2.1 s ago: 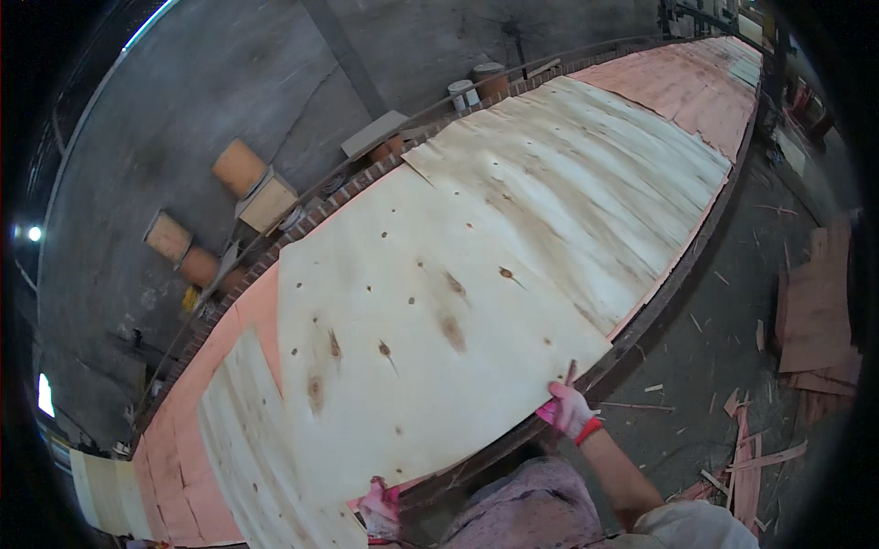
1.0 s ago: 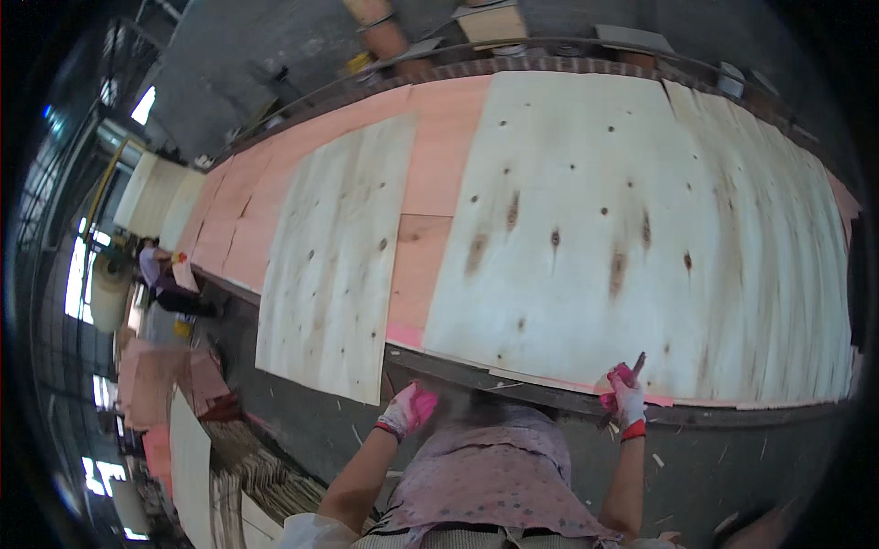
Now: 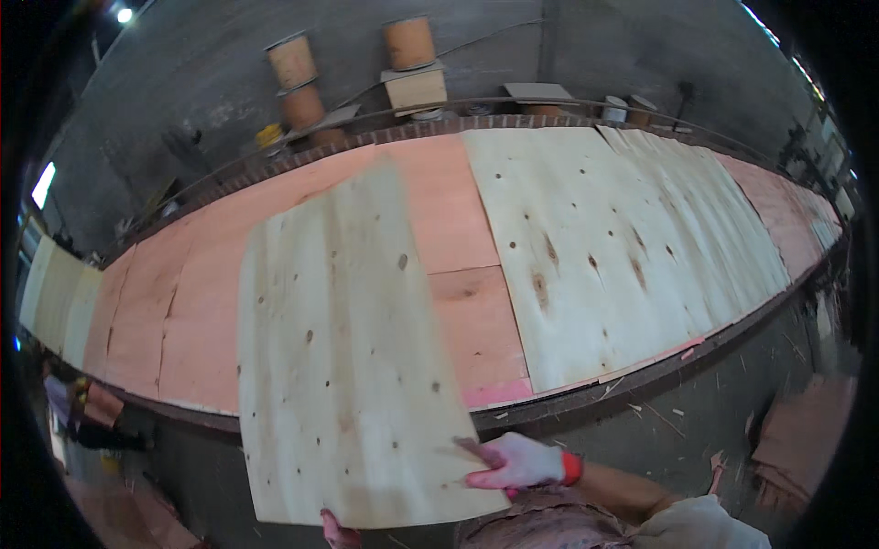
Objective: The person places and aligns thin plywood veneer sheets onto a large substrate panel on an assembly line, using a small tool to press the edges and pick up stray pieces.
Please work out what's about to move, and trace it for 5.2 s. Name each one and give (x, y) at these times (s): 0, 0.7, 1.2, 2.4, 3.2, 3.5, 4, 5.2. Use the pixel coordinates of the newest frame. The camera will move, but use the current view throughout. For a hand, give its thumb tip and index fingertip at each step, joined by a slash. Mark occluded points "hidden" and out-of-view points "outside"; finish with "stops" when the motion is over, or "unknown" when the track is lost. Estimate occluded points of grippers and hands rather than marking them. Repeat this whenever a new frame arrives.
pale veneer sheet with small round knots: (341, 336) (378, 282) (393, 277) (302, 306) (216, 307) (227, 308) (249, 309) hidden
small flat pink-stained knife tool: (483, 456) (543, 369) (519, 373) (412, 417) (274, 382) (282, 392) (357, 466) (558, 542)
left hand: (328, 508)/(342, 498) (317, 420)/(322, 417) (331, 400)/(338, 401) (207, 411)/(217, 406) (170, 395)/(174, 391) (188, 399)/(190, 404) (201, 402)/(209, 408) (478, 384)/(469, 382)
right hand: (469, 482)/(481, 474) (526, 378)/(524, 380) (508, 379)/(513, 383) (399, 432)/(402, 424) (268, 388)/(275, 384) (270, 399)/(281, 392) (346, 470)/(356, 467) (553, 534)/(552, 535)

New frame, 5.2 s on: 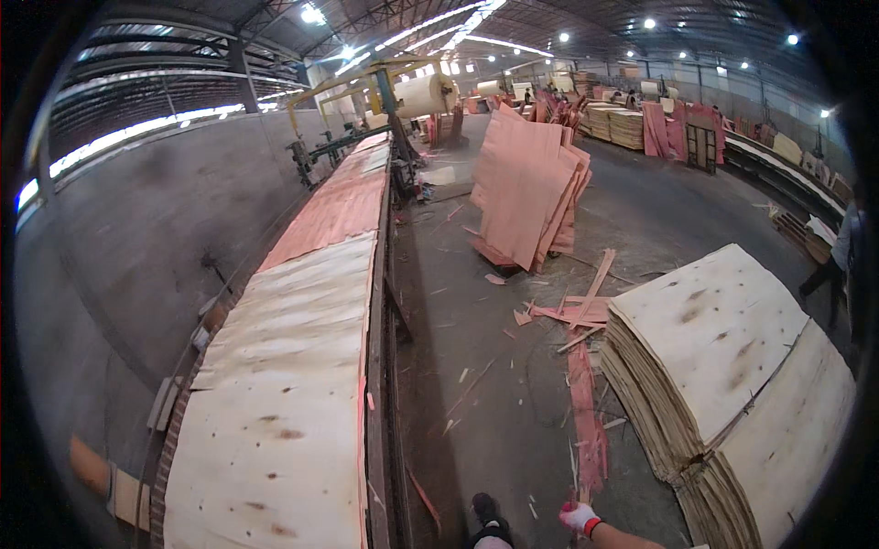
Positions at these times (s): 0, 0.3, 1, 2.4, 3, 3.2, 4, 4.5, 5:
pink veneer sheet with grey streaks: (519, 185) (519, 185) (519, 185) (514, 156) (503, 166) (488, 174) (472, 189) (432, 181) (329, 208)
small flat pink-stained knife tool: (571, 505) hidden hidden (539, 146) (520, 155) (531, 173) (518, 249) (461, 233) (397, 218)
left hand: outside (351, 494)/(353, 496) (409, 357)/(409, 368) (491, 196)/(492, 204) (508, 177)/(507, 178) (495, 174)/(491, 173) (470, 184)/(476, 189) (421, 180)/(419, 179) (340, 216)/(331, 221)
right hand: (559, 515)/(563, 512) (589, 483)/(590, 484) (547, 374)/(555, 377) (536, 149)/(539, 148) (513, 153)/(512, 154) (530, 169)/(529, 172) (517, 245)/(514, 251) (456, 238)/(452, 241) (394, 210)/(390, 217)

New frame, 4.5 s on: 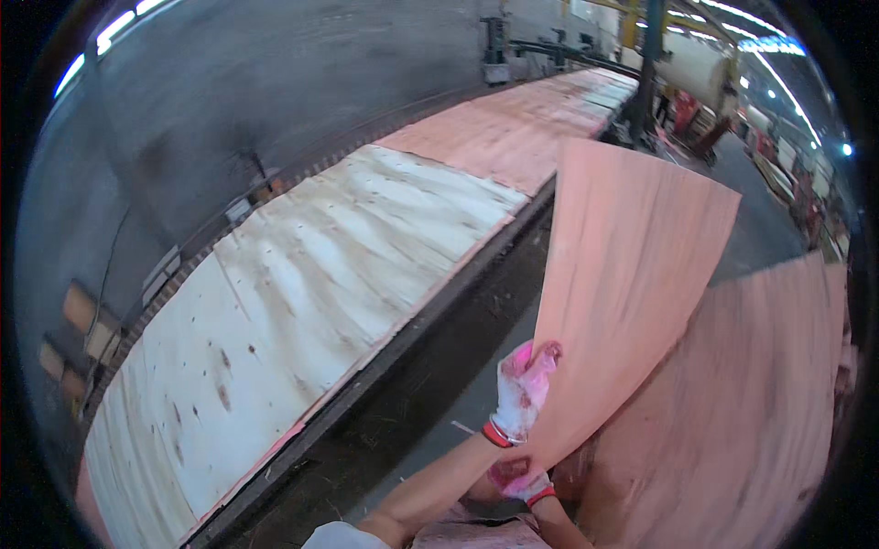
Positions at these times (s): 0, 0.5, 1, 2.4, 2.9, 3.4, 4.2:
pink veneer sheet with grey streaks: (625, 274) (348, 193) (344, 235) (370, 105) (365, 136) (379, 176) (386, 183)
small flat pink-stained knife tool: (529, 469) (426, 361) (512, 350) (436, 73) (426, 141) (446, 182) (445, 185)
left hand: (546, 357)/(551, 343) (225, 333)/(225, 315) (282, 369)/(294, 357) (235, 159)/(239, 158) (311, 192)/(313, 195) (350, 254)/(350, 254) (339, 276)/(340, 283)
right hand: (520, 456)/(509, 456) (438, 335)/(427, 333) (505, 329)/(496, 332) (442, 58)/(432, 59) (426, 132)/(422, 134) (439, 177)/(441, 179) (439, 180)/(438, 184)

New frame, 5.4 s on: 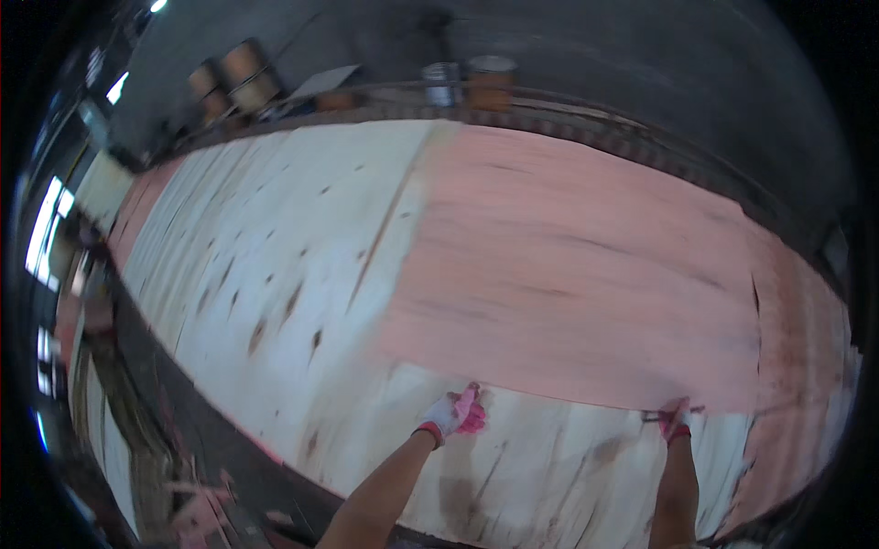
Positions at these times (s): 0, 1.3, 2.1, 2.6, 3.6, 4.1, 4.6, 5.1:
pink veneer sheet with grey streaks: (584, 274) hidden hidden hidden (653, 287) stops
pink veneer sheet with grey streaks: hidden hidden hidden hidden hidden (83, 372) (179, 323) (195, 313)
small flat pink-stained knife tool: (672, 414) hidden outside outside hidden (103, 439) (208, 414) (266, 439)
right hand: (684, 398)/(674, 402) outside outside outside unknown

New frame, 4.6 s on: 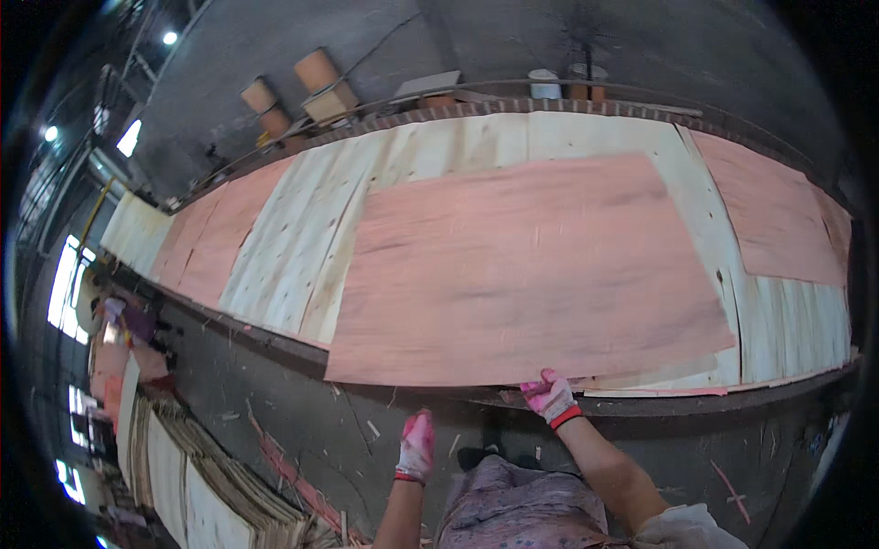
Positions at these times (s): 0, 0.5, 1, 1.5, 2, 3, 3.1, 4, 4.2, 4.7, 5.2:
pink veneer sheet with grey streaks: (515, 274) (518, 273) (576, 258) (631, 182) (628, 193) (605, 188) (619, 193) (773, 210) stops
small flat pink-stained knife tool: (536, 393) (605, 389) (644, 343) (709, 270) (686, 284) (690, 282) (699, 287) (575, 523) outside outside hidden
left hand: (421, 416)/(420, 411) (406, 363)/(418, 365) (400, 395)/(401, 387) (508, 250)/(516, 253) (511, 248)/(513, 251) (512, 251)/(516, 259) (532, 255)/(535, 266) (534, 357)/(535, 363) (544, 368)/(545, 363) (594, 514)/(602, 506) (517, 536)/(517, 527)
right hand: (544, 366)/(545, 368) (615, 378)/(618, 381) (643, 325)/(646, 317) (713, 257)/(711, 259) (688, 271)/(687, 275) (699, 264)/(694, 269) (706, 269)/(701, 275) outside outside outside unknown

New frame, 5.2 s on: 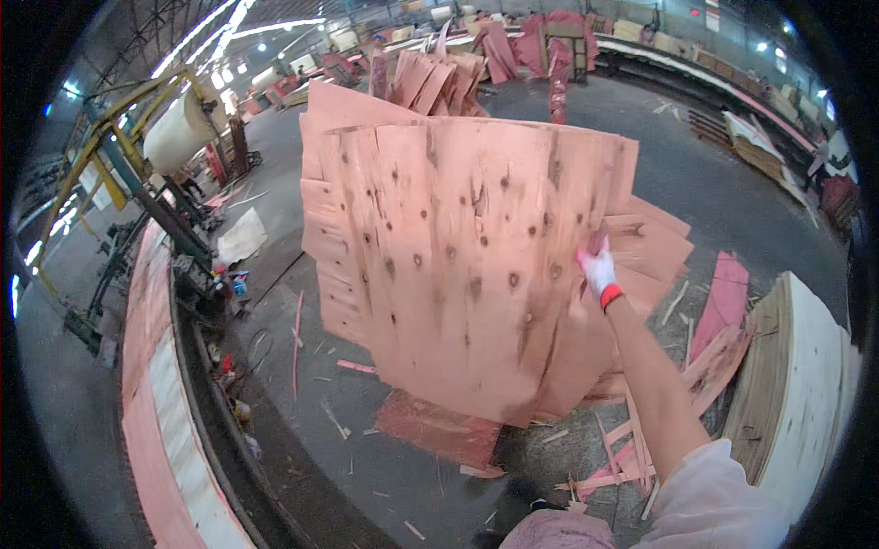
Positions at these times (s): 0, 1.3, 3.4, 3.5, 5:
pink veneer sheet with many dark knots: (460, 261) (261, 347) hidden hidden hidden
small flat pink-stained knife tool: (595, 247) (464, 417) hidden hidden hidden
left hand: outside (335, 526)/(323, 525) unknown
right hand: (580, 251)/(601, 233) (450, 412)/(443, 404) unknown

